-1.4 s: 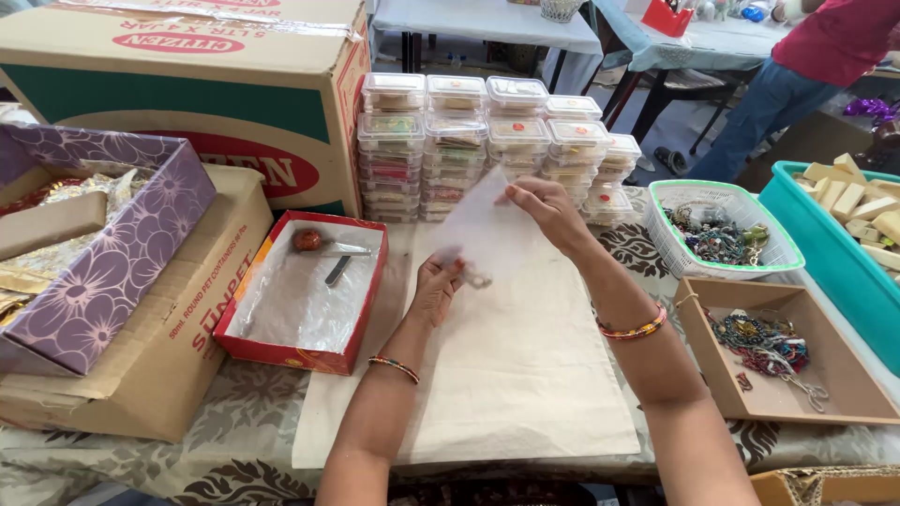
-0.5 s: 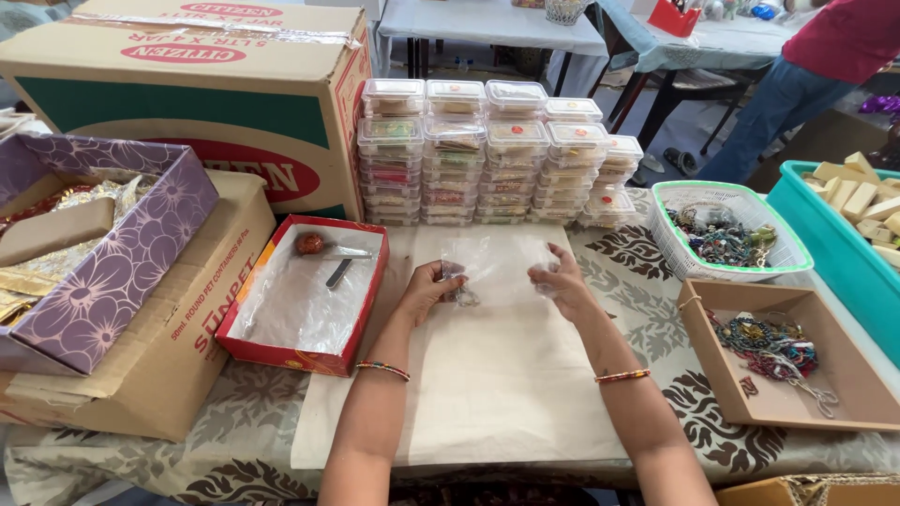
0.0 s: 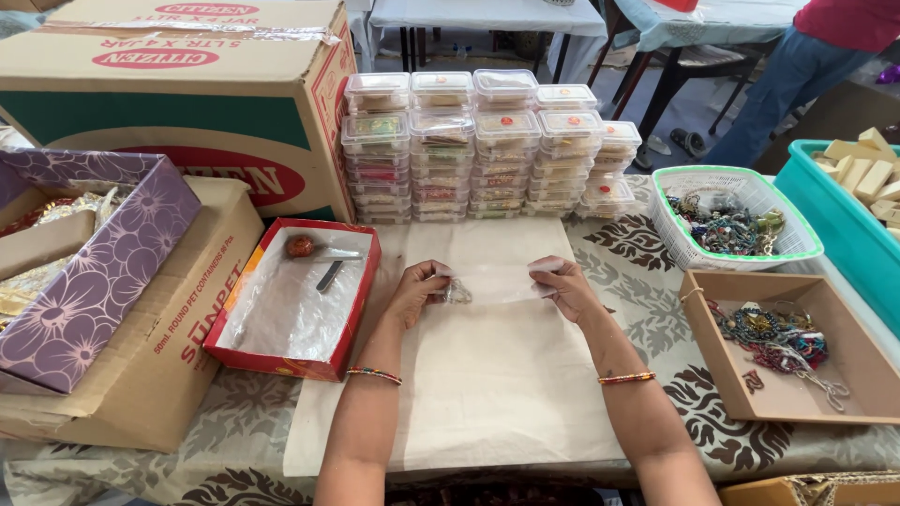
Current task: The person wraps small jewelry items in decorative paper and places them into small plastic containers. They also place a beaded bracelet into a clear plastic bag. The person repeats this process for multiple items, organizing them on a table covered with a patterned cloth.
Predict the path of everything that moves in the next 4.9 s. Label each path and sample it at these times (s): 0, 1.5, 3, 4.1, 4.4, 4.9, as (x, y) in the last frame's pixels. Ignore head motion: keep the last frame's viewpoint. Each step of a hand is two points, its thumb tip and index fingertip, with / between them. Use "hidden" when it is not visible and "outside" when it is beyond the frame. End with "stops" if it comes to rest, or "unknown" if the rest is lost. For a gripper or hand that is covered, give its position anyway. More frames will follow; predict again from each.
clear plastic bag with small jewelry: (495, 278) (499, 249) (489, 274) (487, 281) (488, 284) (486, 293)
left hand: (447, 278)/(448, 275) (496, 288)/(494, 281) (481, 289)/(481, 288) (481, 290)/(482, 287) (479, 287)/(479, 285) (474, 288)/(477, 284)
right hand: (535, 272)/(534, 266) (505, 277)/(505, 283) (500, 289)/(497, 285) stops

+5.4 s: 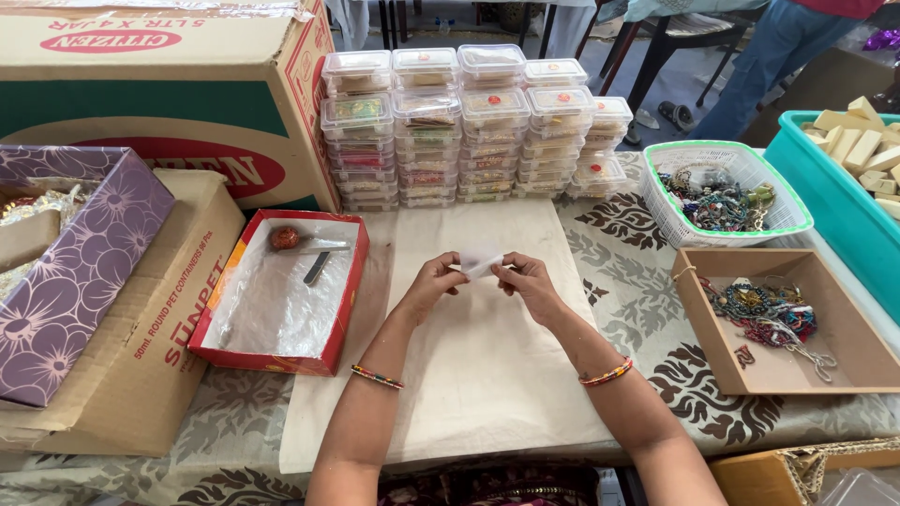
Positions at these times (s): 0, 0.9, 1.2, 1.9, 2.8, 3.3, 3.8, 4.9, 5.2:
clear plastic bag with small jewelry: (478, 264) (480, 281) (478, 279) (478, 282) (483, 285) (484, 287) (483, 286) (496, 257) (463, 292)
gold patterned sheer pouch: hidden hidden hidden hidden outside outside outside (451, 262) (447, 255)
left hand: (465, 275)/(471, 266) (470, 271)/(475, 270) (459, 266)/(471, 270) (468, 283)/(476, 271) (13, 290)/(19, 261) (11, 279)/outside outside (464, 310)/(463, 286) (455, 292)/(453, 277)
right hand: (495, 268)/(493, 268) (492, 273)/(488, 267) (500, 265)/(490, 270) (490, 283)/(483, 274) (490, 287)/(485, 281) (492, 289)/(486, 282) (490, 289)/(485, 281) (503, 266)/(507, 256) (477, 297)/(474, 291)

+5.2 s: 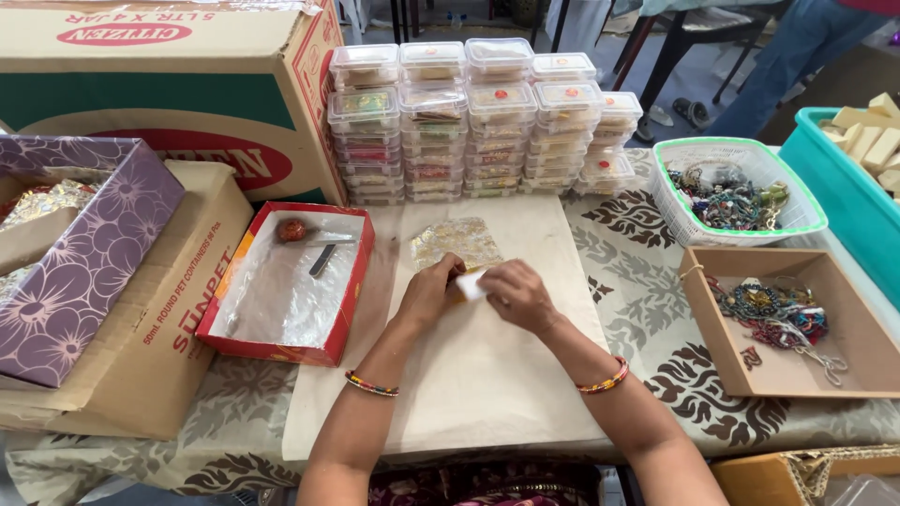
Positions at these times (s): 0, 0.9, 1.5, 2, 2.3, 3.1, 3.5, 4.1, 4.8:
gold patterned sheer pouch: (456, 249) (463, 248) (465, 248) (464, 250) (466, 251) (468, 262) (463, 267) (453, 258) (443, 243)
left hand: (463, 286)/(461, 271) (471, 305)/(484, 261) (465, 293)/(488, 256) (476, 301)/(495, 261) (479, 302)/(499, 265) (430, 248)/(419, 228) (409, 254)/(381, 236) (413, 251)/(414, 248) (431, 262)/(428, 245)
right hand: (485, 291)/(482, 285) (483, 301)/(481, 288) (478, 290)/(474, 274) (481, 285)/(479, 267) (475, 292)/(466, 269) (447, 288)/(443, 258) (442, 289)/(432, 253) (460, 290)/(443, 255) (518, 225)/(477, 230)

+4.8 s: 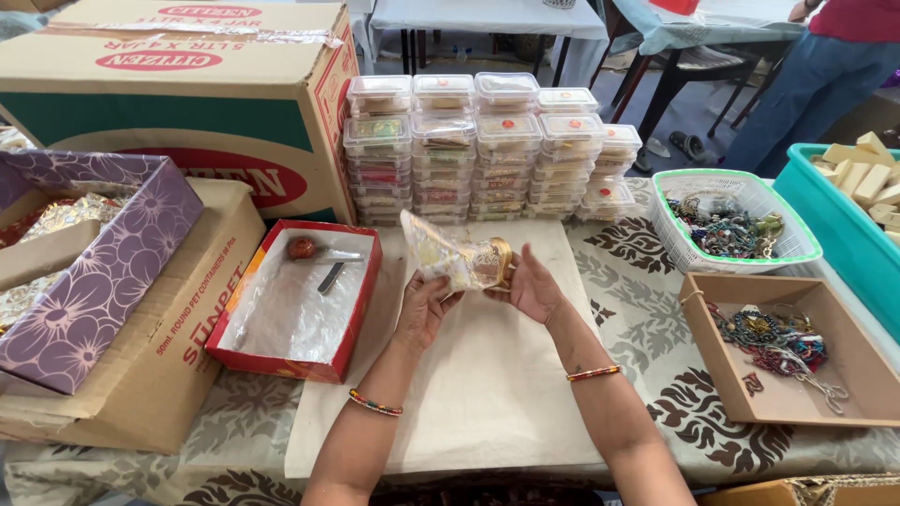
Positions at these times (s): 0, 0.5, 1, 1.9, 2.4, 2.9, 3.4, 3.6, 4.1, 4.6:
gold patterned sheer pouch: (456, 260) (473, 285) (475, 261) (496, 304) (488, 286) (488, 287) (490, 298) stops
left hand: (443, 279)/(440, 262) (458, 303)/(462, 276) (450, 291)/(454, 276) (452, 306)/(460, 303) (447, 285)/(439, 280) (438, 281)/(445, 282) (466, 341)/(456, 309) (465, 305)/(453, 304) (460, 308)/(457, 297) (472, 339)/(464, 297)
right hand: (528, 244)/(488, 249) (547, 242)/(508, 240) (542, 243)/(510, 227) (530, 309)/(521, 306) (514, 286)/(525, 286) (530, 287)/(527, 284) (533, 312)/(527, 306) (535, 314)/(530, 308) (504, 324)/(499, 301) (499, 322)/(496, 313)

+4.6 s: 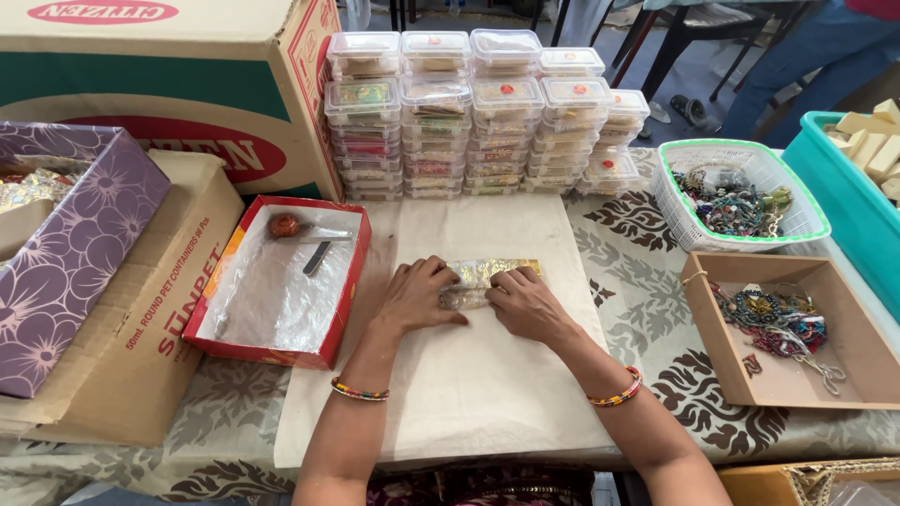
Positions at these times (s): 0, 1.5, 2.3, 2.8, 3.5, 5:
gold patterned sheer pouch: (487, 280) (483, 267) (518, 263) (496, 261) (499, 262) (501, 276)
left hand: (465, 324)/(457, 280) (448, 268)/(442, 240) (480, 292)/(509, 281) (493, 271)/(496, 250) (493, 284)/(478, 260) (486, 283)/(488, 274)
right hand: (493, 306)/(491, 297) (507, 272)/(517, 245) (537, 242)/(556, 210) (502, 280)/(497, 270) (518, 261)/(517, 253) (503, 282)/(505, 269)

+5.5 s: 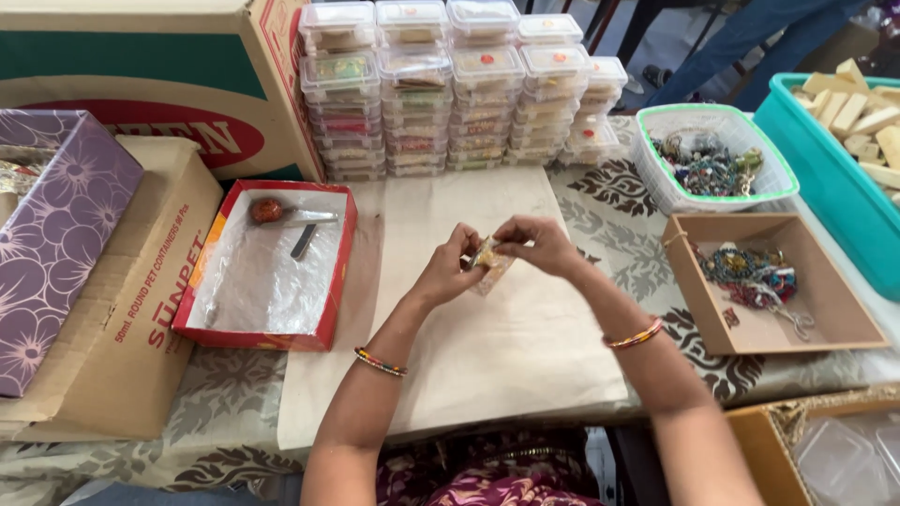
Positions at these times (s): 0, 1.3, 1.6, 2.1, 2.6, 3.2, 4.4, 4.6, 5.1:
gold patterned sheer pouch: (488, 263) (453, 234) (426, 209) (420, 200) (475, 238) (515, 218) (483, 254) stops
small clear lidded plastic container: hidden outside (534, 219) (476, 251) stops
left hand: (487, 265)/(477, 246) (456, 242)/(463, 229) (430, 232)/(434, 210) (447, 236)/(430, 202) (465, 252)/(466, 251) (464, 276)/(437, 230) (473, 280)/(466, 254) (474, 280)/(449, 232) (475, 271)/(458, 240)
right hand: (505, 247)/(502, 234) (854, 300)/(886, 264) (554, 227)/(554, 190) (478, 260)/(485, 240) (495, 252)/(518, 220) (532, 224)/(542, 219) (492, 253)/(519, 208) (490, 254)/(513, 200) (498, 266)/(496, 235)

